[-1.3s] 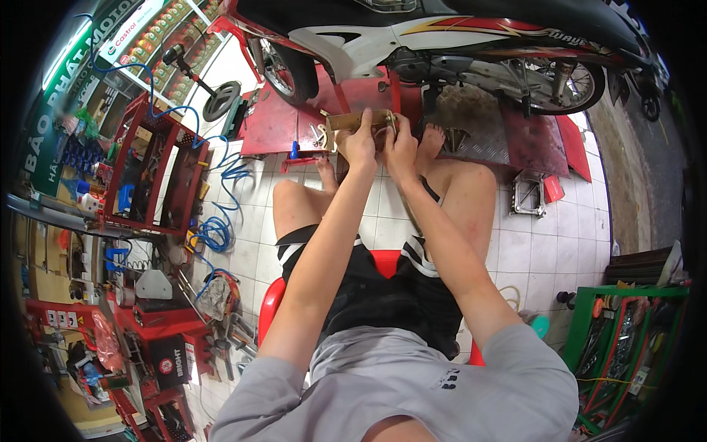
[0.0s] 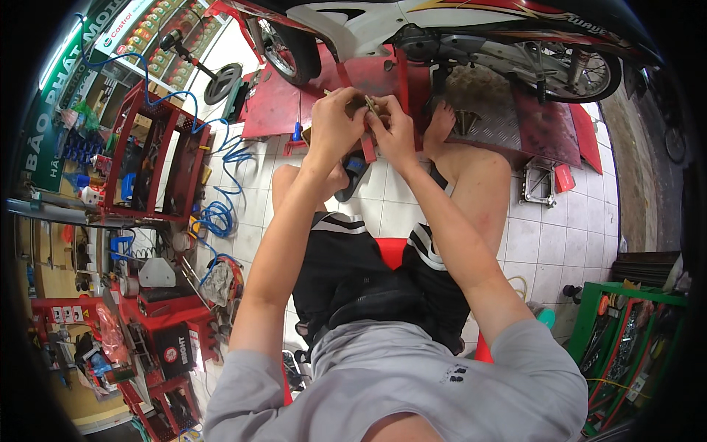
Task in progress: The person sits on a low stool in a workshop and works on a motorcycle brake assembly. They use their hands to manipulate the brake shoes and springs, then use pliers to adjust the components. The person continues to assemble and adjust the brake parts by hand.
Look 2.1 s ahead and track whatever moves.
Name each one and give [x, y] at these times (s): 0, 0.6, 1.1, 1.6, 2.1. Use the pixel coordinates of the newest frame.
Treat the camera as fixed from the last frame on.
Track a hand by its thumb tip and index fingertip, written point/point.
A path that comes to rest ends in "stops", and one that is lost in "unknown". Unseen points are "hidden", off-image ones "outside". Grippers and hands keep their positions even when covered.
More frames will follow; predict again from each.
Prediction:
brass-colored metal brake assembly: [363, 110] [363, 110] [368, 102] [375, 93] [374, 97]
right hand: [370, 114]/[373, 103] [368, 113]/[374, 106] [371, 108]/[378, 100] [381, 100]/[388, 91] [378, 101]/[385, 93]

